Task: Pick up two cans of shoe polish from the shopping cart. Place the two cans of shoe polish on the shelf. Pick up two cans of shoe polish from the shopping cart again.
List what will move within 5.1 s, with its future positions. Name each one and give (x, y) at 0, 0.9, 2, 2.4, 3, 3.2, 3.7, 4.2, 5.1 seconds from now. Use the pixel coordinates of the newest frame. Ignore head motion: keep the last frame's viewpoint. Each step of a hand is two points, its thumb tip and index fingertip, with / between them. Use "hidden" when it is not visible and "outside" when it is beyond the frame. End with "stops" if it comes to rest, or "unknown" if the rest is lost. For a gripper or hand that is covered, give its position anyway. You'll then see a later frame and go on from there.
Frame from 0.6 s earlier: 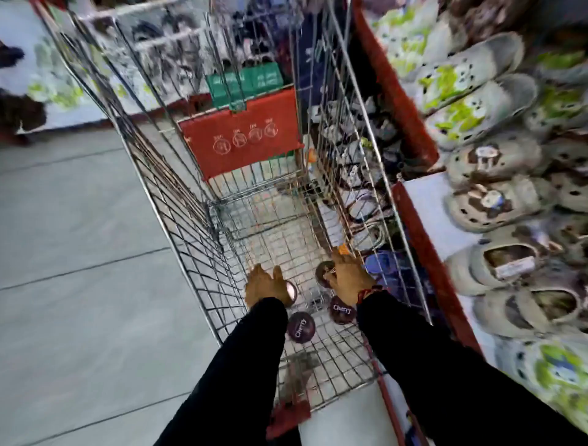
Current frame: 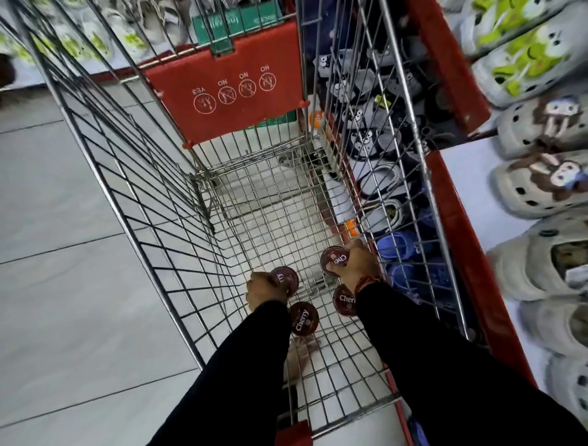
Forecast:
round maroon Cherry shoe polish tin: (284, 280) (294, 312) hidden hidden hidden hidden hidden hidden hidden
round maroon Cherry shoe polish tin: (335, 260) (380, 296) hidden hidden hidden hidden hidden hidden hidden
left hand: (288, 281)/(271, 282) (281, 319)/(267, 301) unknown
right hand: (328, 267)/(348, 250) (407, 322)/(416, 299) unknown

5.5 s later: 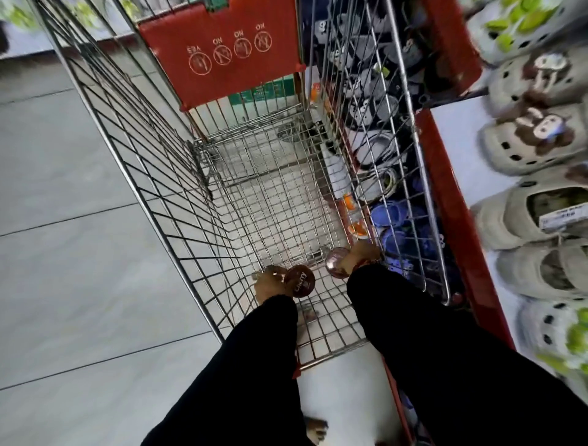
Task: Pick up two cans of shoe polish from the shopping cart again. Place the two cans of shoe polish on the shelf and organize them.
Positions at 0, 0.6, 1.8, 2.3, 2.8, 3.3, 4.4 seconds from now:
round maroon Cherry shoe polish tin: (300, 280) (295, 256) hidden hidden hidden hidden hidden
round maroon Cherry shoe polish tin: (339, 262) (344, 244) hidden hidden hidden hidden hidden
left hand: (299, 281)/(290, 277) (289, 262)/(279, 262) unknown
right hand: (351, 243)/(357, 236) (356, 252)/(361, 250) unknown

